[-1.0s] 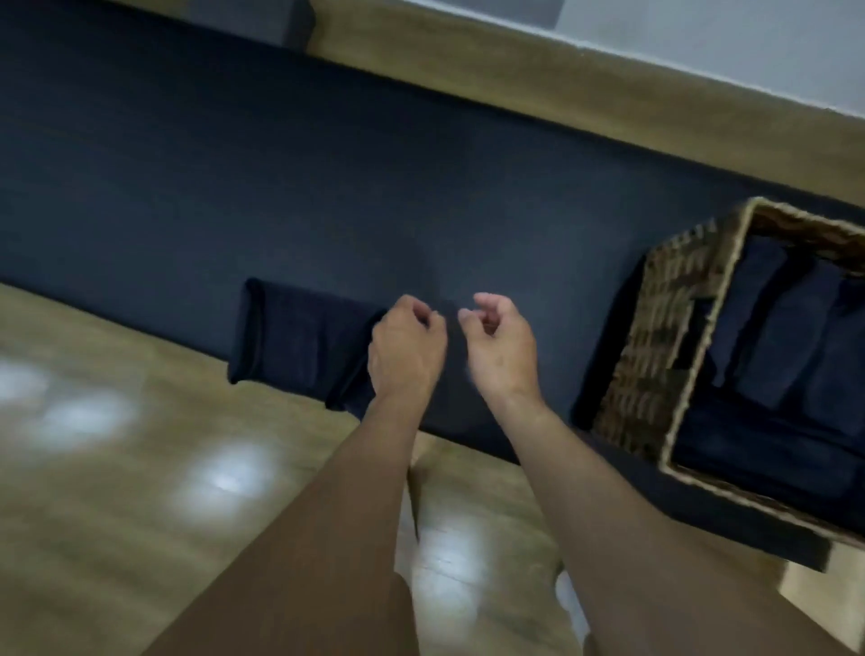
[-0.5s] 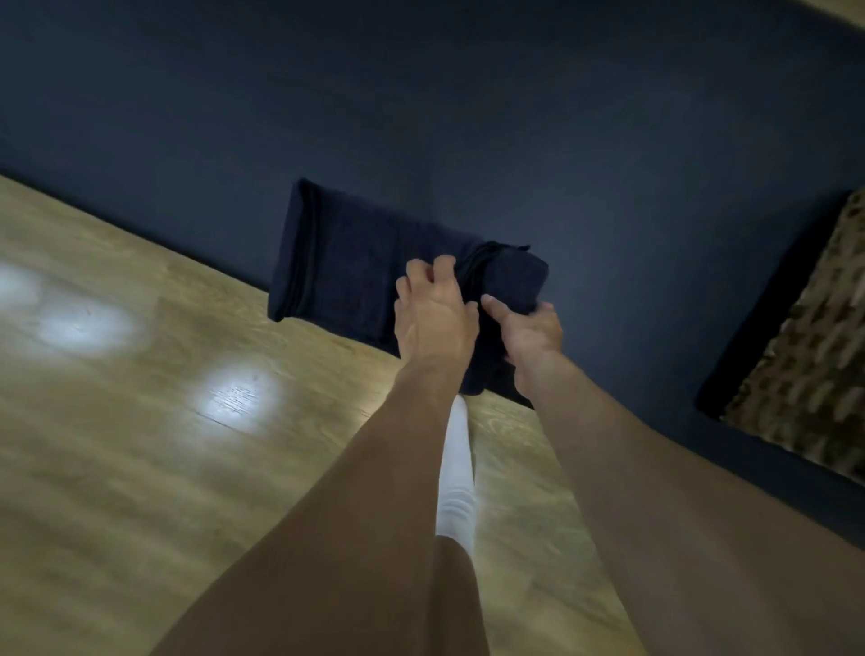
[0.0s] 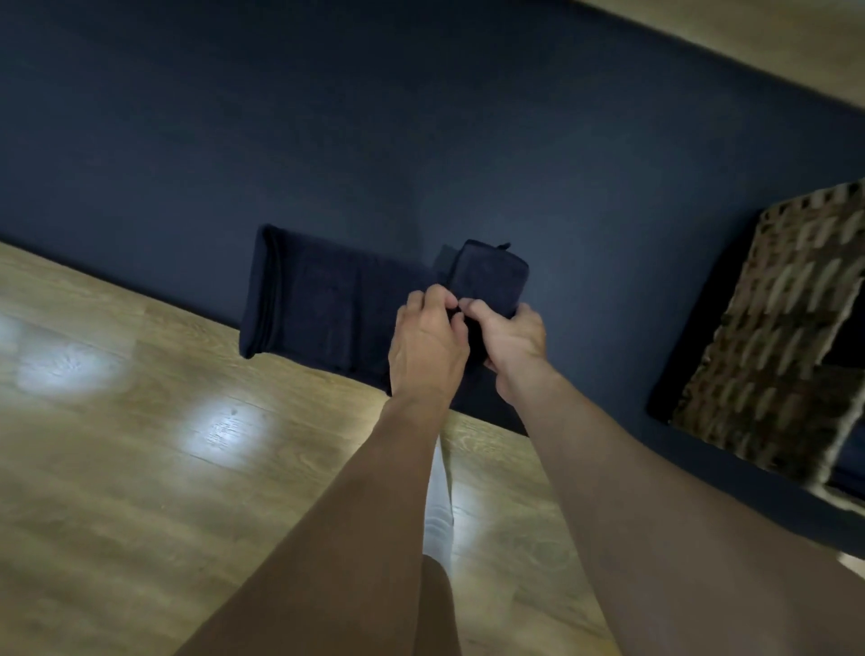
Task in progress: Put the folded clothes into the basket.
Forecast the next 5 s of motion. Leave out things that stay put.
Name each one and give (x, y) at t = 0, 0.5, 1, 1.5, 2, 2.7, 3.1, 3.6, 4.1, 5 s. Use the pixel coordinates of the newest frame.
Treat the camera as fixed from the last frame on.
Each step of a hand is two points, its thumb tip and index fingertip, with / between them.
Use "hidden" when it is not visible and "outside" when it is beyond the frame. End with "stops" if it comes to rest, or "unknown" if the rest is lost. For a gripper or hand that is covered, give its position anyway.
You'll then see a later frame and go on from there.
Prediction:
rolled navy towel: (480, 311) outside outside outside outside stops
folded navy towel: (341, 308) (341, 308) (341, 308) (341, 308) (341, 308) (341, 308) (341, 308) (370, 321) (393, 314) (427, 323)
left hand: (457, 313)/(452, 305) outside/(837, 306) outside outside outside (358, 321)/(354, 322) (239, 306)/(241, 297) (290, 316)/(265, 316) (338, 320)/(305, 308) (414, 332)/(373, 310)
right hand: (462, 299)/(483, 304) outside outside outside outside (440, 299)/(453, 283) (277, 258)/(271, 247) (280, 264)/(262, 271) (346, 278)/(311, 262) (407, 284)/(369, 275)

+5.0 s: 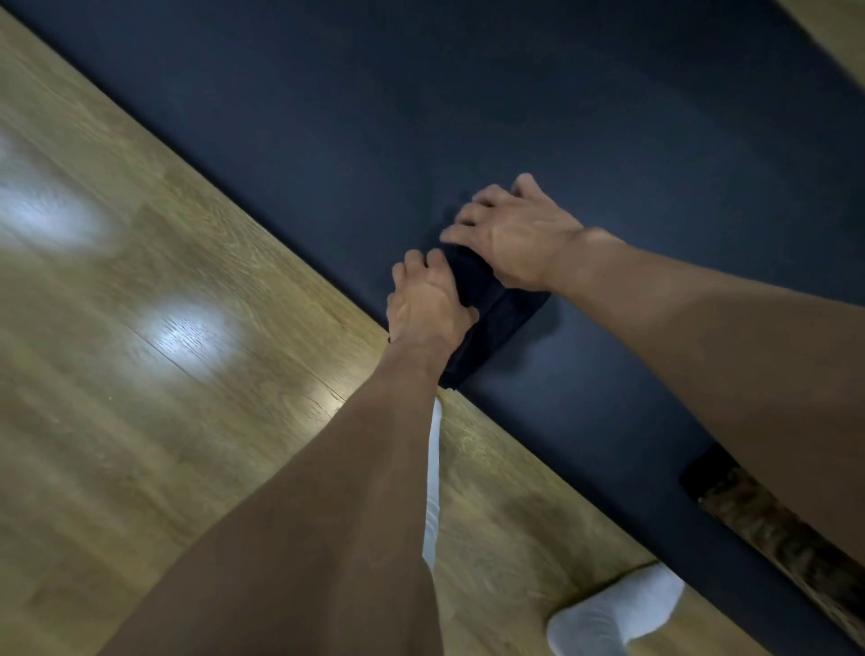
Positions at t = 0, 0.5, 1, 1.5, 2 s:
folded navy towel: (484, 304) (525, 333) outside outside outside
left hand: (474, 309)/(436, 268) (597, 322)/(539, 307) outside outside outside
right hand: (491, 252)/(451, 226) (598, 295)/(577, 264) outside outside outside

